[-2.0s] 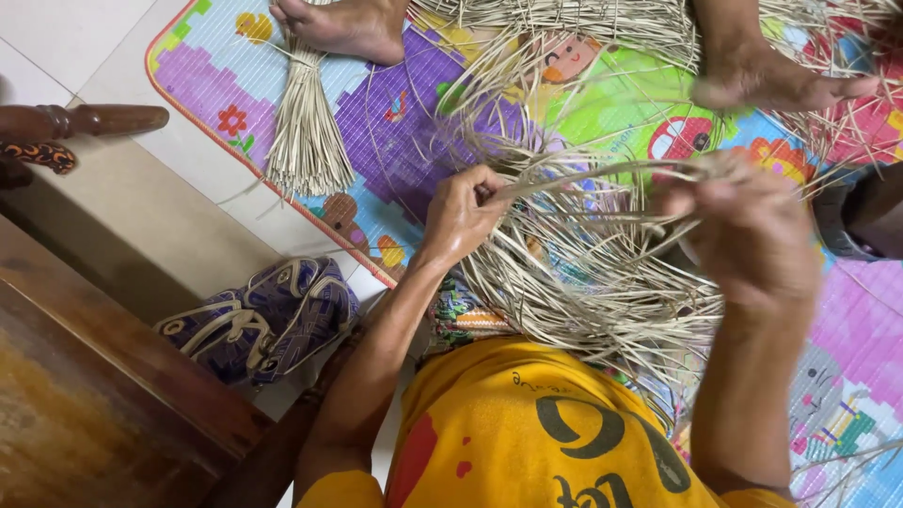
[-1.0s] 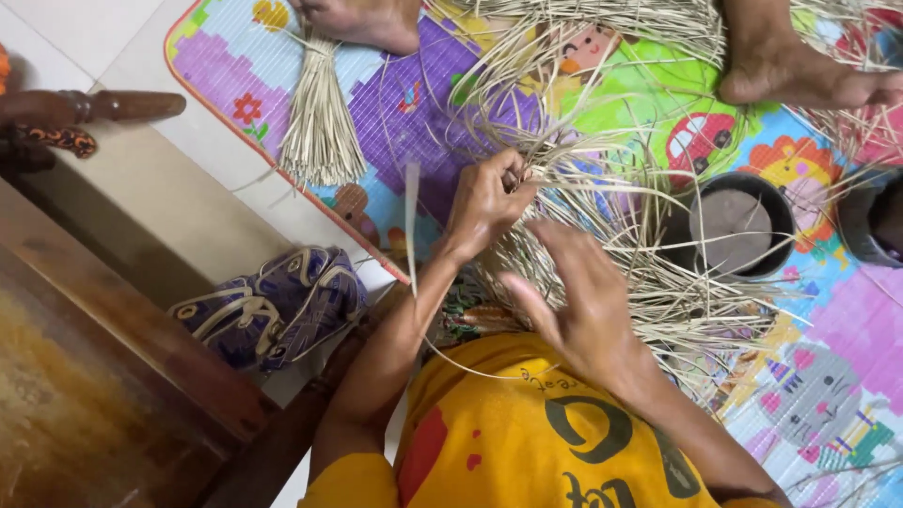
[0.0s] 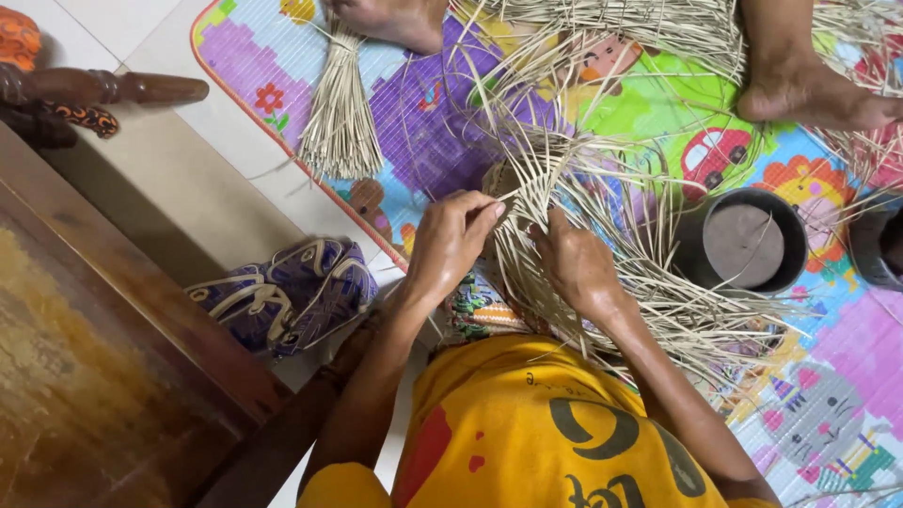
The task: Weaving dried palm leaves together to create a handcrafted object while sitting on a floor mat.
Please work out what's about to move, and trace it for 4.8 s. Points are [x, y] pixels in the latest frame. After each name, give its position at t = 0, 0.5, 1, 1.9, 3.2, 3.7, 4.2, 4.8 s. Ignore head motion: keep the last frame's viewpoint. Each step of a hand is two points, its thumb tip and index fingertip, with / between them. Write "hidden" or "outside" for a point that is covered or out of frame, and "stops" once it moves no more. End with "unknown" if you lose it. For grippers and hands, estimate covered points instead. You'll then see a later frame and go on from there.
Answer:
left hand: [502, 208]/[505, 211] [526, 194]/[523, 188] [525, 191]/[518, 190] [528, 151]/[538, 124] [511, 203]/[519, 213] [499, 226]/[509, 226] [530, 216]/[525, 230] [535, 220]/[530, 214]
right hand: [535, 238]/[547, 242] [540, 240]/[549, 244] [536, 218]/[541, 244] [531, 256]/[534, 265] [729, 353]/[729, 338] [621, 351]/[631, 313] [542, 226]/[529, 210] [537, 217]/[540, 213]

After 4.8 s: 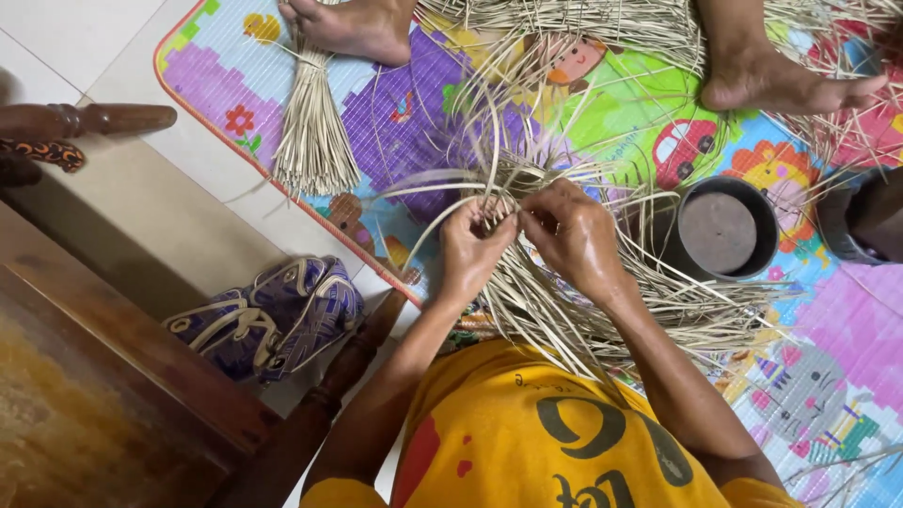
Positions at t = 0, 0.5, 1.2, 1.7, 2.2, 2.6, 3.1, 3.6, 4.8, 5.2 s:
partly woven palm leaf basket: [516, 195] [537, 197] [515, 204] [519, 199] [517, 202] [516, 200] [523, 206] [527, 207] stops
left hand: [521, 218]/[515, 212] [494, 216]/[521, 194] [506, 215]/[500, 214] [493, 227]/[489, 220] [491, 230]/[497, 231] [515, 241]/[521, 239] [525, 235]/[529, 241] [527, 240]/[534, 243] [522, 226]/[528, 220] [529, 229]/[527, 238]
right hand: [522, 215]/[525, 210] [398, 269]/[404, 251] [536, 212]/[530, 204] [532, 217]/[537, 209] [543, 304]/[536, 300] [522, 237]/[518, 221] [548, 256]/[549, 248] [543, 257]/[550, 254] [551, 226]/[559, 224] [550, 260]/[548, 255]

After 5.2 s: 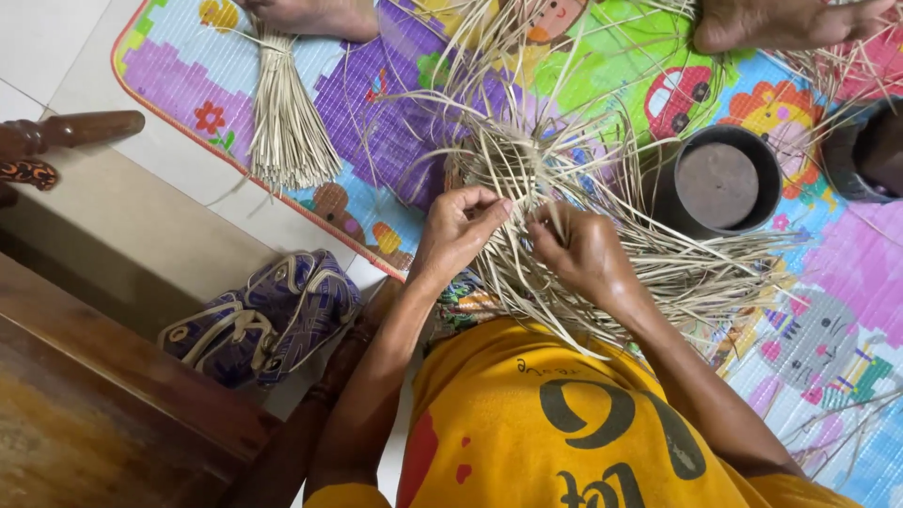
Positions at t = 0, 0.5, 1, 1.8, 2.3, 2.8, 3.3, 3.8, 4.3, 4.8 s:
left hand: [509, 206]/[508, 215] [504, 198]/[510, 196] [500, 198]/[503, 204] [507, 197]/[496, 202] [502, 195]/[501, 197] [503, 209]/[502, 222] [503, 204]/[500, 201] [495, 191]/[493, 198] [457, 183]/[457, 199] [468, 196]/[461, 204]
right hand: [534, 237]/[532, 231] [513, 184]/[523, 191] [520, 206]/[530, 200] [533, 152]/[538, 164] [516, 215]/[524, 203] [524, 242]/[518, 243] [540, 156]/[545, 174] [496, 178]/[508, 171] [479, 224]/[480, 224] [486, 221]/[497, 236]

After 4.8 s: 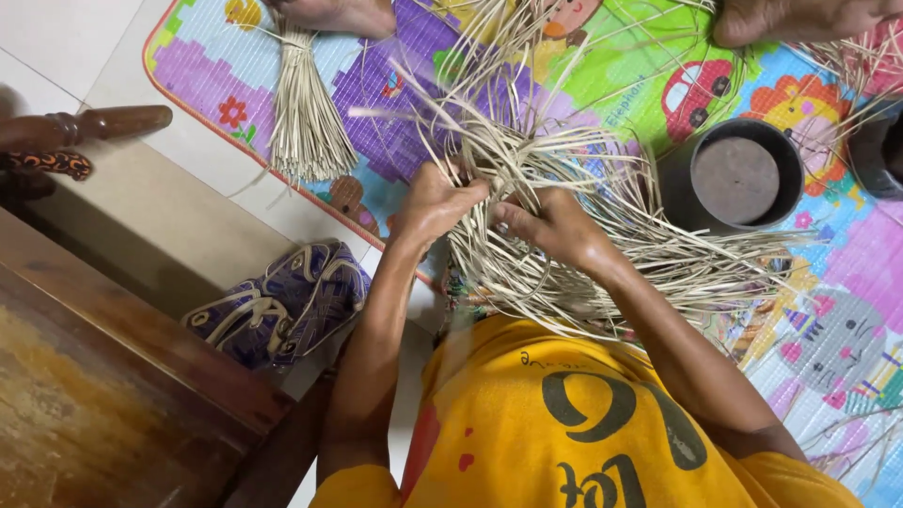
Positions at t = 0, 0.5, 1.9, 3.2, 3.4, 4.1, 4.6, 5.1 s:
partly woven palm leaf basket: [505, 176] [498, 178] [458, 175] [511, 175] [510, 169] [512, 185] [505, 199] [505, 195]
left hand: [481, 188]/[474, 196] [478, 189]/[474, 194] [439, 133]/[438, 141] [503, 164]/[499, 165] [503, 161]/[498, 158] [508, 154]/[508, 163] [329, 40]/[337, 45] [450, 202]/[453, 211]
right hand: [497, 213]/[510, 228] [501, 111]/[516, 128] [409, 262]/[391, 244] [685, 423]/[715, 327] [507, 329]/[496, 277] [489, 250]/[522, 209] [507, 251]/[528, 206] [508, 241]/[525, 200]

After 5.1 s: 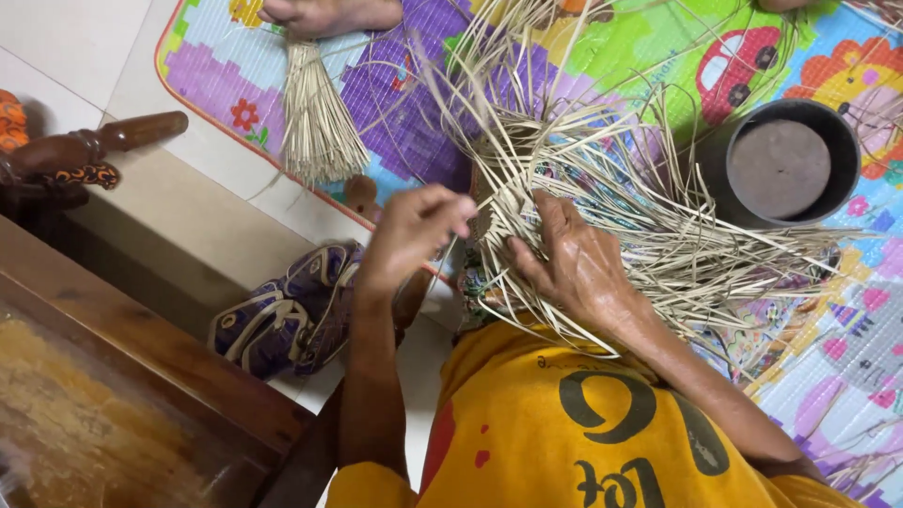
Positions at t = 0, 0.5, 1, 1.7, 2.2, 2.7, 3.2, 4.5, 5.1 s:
partly woven palm leaf basket: [515, 190] [514, 190] [518, 192] [492, 169] [499, 153] [487, 160] [499, 157] [486, 136] [481, 136]
left hand: [456, 200]/[462, 208] [499, 198]/[497, 186] [497, 210]/[510, 198] [467, 144]/[472, 155] [449, 143]/[465, 150] [427, 133]/[450, 137] [450, 128]/[463, 134] [425, 117]/[446, 109] [431, 109]/[443, 120]
right hand: [518, 240]/[537, 194] [520, 243]/[538, 198] [529, 218]/[528, 207] [496, 270]/[507, 233] [717, 263]/[701, 227] [485, 286]/[484, 220] [500, 269]/[485, 222] [511, 272]/[492, 216] [512, 282]/[492, 220]

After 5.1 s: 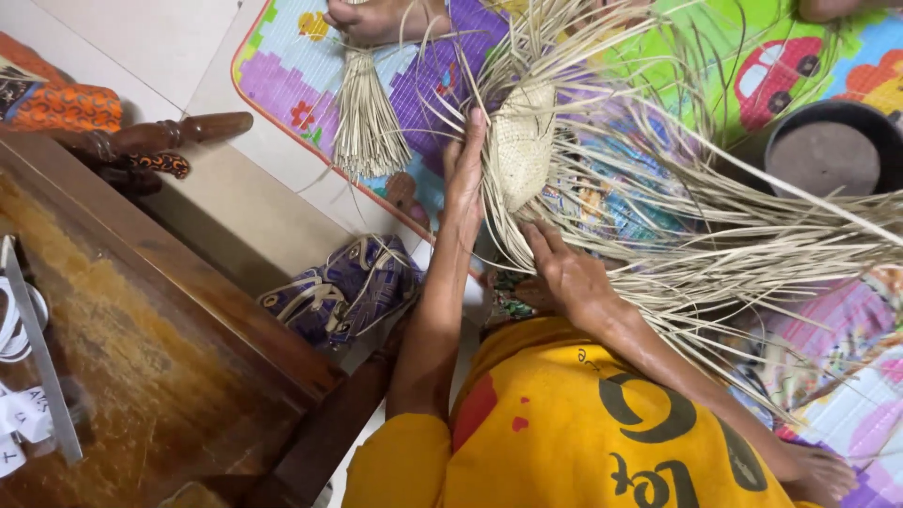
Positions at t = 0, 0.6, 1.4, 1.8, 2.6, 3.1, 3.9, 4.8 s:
partly woven palm leaf basket: [522, 144] [531, 164] [550, 185] [551, 186] [550, 183] [552, 184] [566, 174] [572, 187]
left hand: [476, 117]/[487, 129] [488, 147]/[503, 160] [517, 175]/[519, 186] [542, 179]/[542, 189] [544, 184]/[548, 196] [548, 183]/[550, 200] [573, 195]/[567, 196] [603, 199]/[578, 196]
right hand: [544, 288]/[528, 226] [645, 329]/[648, 250] [546, 271]/[523, 233] [542, 268]/[545, 223] [543, 258]/[559, 202] [544, 255]/[561, 198] [588, 200]/[578, 181] [613, 208]/[602, 180]

